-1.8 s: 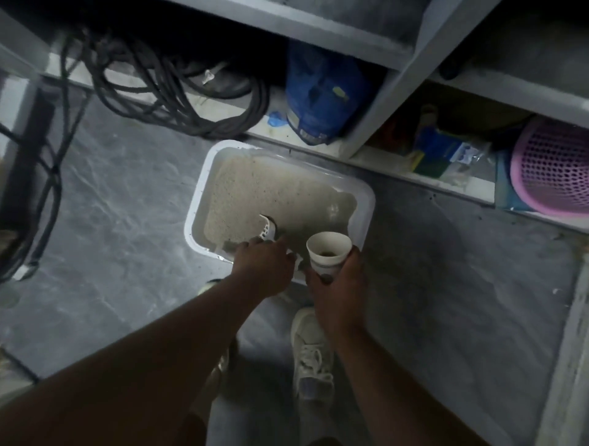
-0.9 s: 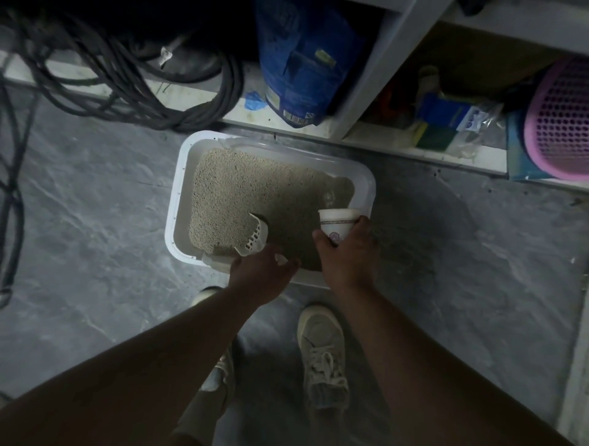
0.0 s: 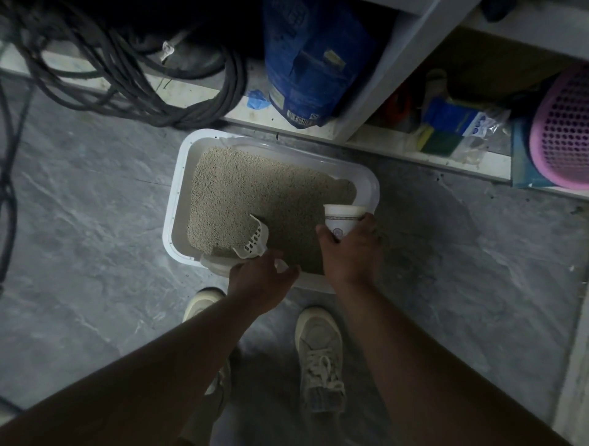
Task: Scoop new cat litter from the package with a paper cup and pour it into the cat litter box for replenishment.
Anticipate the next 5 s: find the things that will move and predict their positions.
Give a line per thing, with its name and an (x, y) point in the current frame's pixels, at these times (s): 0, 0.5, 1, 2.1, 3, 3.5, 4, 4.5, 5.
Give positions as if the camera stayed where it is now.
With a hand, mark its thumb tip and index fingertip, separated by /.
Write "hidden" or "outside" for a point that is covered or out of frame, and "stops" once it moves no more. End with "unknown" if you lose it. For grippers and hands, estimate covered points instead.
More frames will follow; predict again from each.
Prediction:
white paper cup: (343, 221) (346, 201) (353, 200) (337, 254) (356, 248) (361, 234) (356, 245) (336, 281) (337, 290)
right hand: (320, 224)/(364, 216) (321, 204)/(367, 195) (325, 203)/(371, 195) (313, 265)/(357, 247) (328, 254)/(376, 242) (334, 237)/(383, 231) (329, 251)/(378, 242) (313, 288)/(357, 278) (317, 299)/(359, 287)

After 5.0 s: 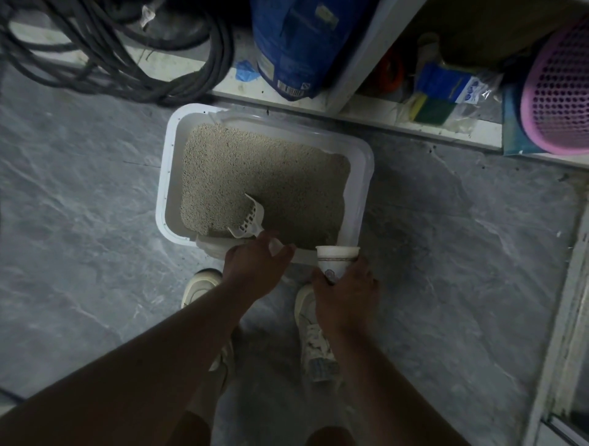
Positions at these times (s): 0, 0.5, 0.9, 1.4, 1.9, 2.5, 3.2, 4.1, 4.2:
white paper cup: (336, 261) (333, 258) (325, 235) (257, 202) (263, 205) (319, 217) (337, 205) (262, 236) (213, 265)
white slotted litter scoop: (253, 224) (253, 224) (253, 223) (244, 228) (242, 226) (260, 214) (282, 206) (269, 231) (269, 231)
left hand: (292, 242)/(274, 233) (291, 242)/(275, 233) (291, 242)/(274, 231) (277, 251)/(268, 241) (278, 251)/(270, 242) (265, 226)/(273, 224) (308, 239)/(289, 223) (198, 357)/(159, 307) (153, 396)/(111, 345)
right hand: (316, 270)/(357, 257) (312, 266)/(351, 256) (302, 246)/(346, 227) (247, 215)/(276, 177) (251, 221)/(281, 182) (292, 231)/(330, 214) (316, 221)/(353, 198) (249, 300)/(275, 219) (202, 339)/(220, 250)

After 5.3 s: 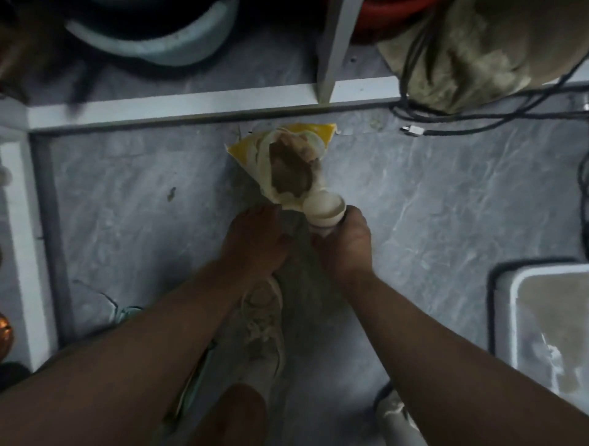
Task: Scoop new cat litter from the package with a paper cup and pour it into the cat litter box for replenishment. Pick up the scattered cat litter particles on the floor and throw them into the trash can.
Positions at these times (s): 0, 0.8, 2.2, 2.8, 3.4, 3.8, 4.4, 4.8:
white paper cup: (324, 211) (290, 170) (291, 179) (291, 179) (291, 179) hidden hidden hidden
left hand: (287, 236)/(277, 214) (273, 194)/(267, 171) (350, 282)/(350, 251) (465, 361)/(471, 321) (496, 289)/(504, 266) (468, 298)/(485, 283) (461, 297)/(480, 285) (453, 295)/(472, 281)
right hand: (309, 230)/(329, 216) (279, 181)/(299, 165) (377, 280)/(374, 279) (481, 416)/(480, 401) (491, 380)/(487, 379) (460, 357)/(468, 351) (462, 329)/(466, 328) (451, 328)/(455, 326)

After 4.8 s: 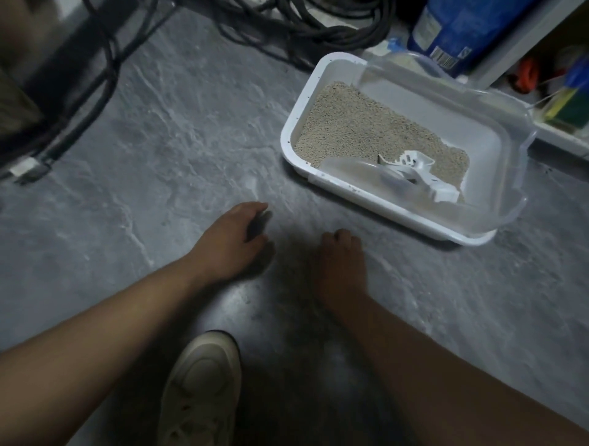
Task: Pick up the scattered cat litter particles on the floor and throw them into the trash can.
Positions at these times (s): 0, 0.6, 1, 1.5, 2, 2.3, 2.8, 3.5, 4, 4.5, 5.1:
left hand: (266, 236)/(264, 201) (279, 252)/(281, 216) (275, 254)/(277, 219) (273, 250)/(275, 218) (274, 252)/(277, 218) (273, 253)/(277, 219) (274, 254)/(277, 222) (277, 254)/(280, 220) (276, 232)/(279, 221) (250, 226)/(282, 227) (235, 230)/(267, 227)
right hand: (319, 259)/(323, 251) (329, 281)/(329, 266) (320, 260)/(330, 256) (319, 251)/(317, 249) (342, 273)/(337, 269) (330, 263)/(326, 262) (330, 260)/(325, 254) (323, 263)/(319, 261) (319, 257)/(318, 253) (250, 260)/(257, 251) (333, 280)/(339, 273)

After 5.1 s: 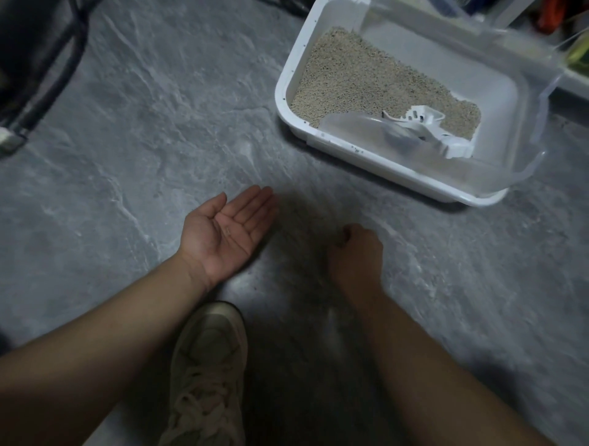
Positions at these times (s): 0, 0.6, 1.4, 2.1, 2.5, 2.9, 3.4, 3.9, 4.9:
small bunch of cat litter granules: (225, 234) (229, 234) (239, 230) (239, 229) (233, 226) (233, 227) (234, 226) (236, 226) (224, 226)
left hand: (231, 198)/(265, 194) (235, 202)/(267, 200) (253, 196)/(283, 197) (250, 193)/(282, 192) (241, 191)/(272, 189) (240, 194)/(270, 190) (241, 193)/(272, 190) (245, 190)/(275, 188) (227, 190)/(256, 186)
right hand: (336, 247)/(342, 240) (313, 221)/(312, 220) (251, 235)/(253, 240) (322, 272)/(321, 258) (321, 236)/(322, 229) (307, 219)/(306, 218) (289, 215)/(295, 220) (291, 239)/(287, 232) (313, 215)/(309, 214)

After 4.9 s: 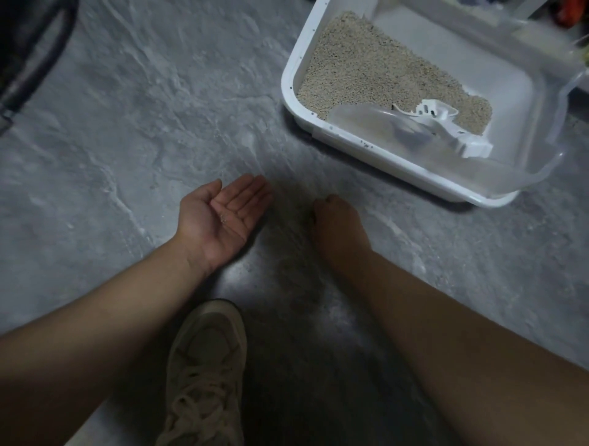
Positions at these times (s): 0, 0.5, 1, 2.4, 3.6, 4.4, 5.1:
small bunch of cat litter granules: (225, 222) (233, 229) (230, 224) (230, 228) (235, 229) (198, 242) (102, 312)
left hand: (229, 184)/(260, 181) (240, 189)/(274, 189) (238, 185)/(267, 182) (232, 193)/(263, 191) (240, 196)/(269, 194) (201, 202)/(234, 198) (99, 260)/(123, 251)
right hand: (318, 212)/(313, 211) (268, 220)/(276, 220) (324, 267)/(328, 237) (306, 232)/(303, 219) (313, 222)/(322, 223) (204, 232)/(210, 234) (307, 236)/(311, 239)

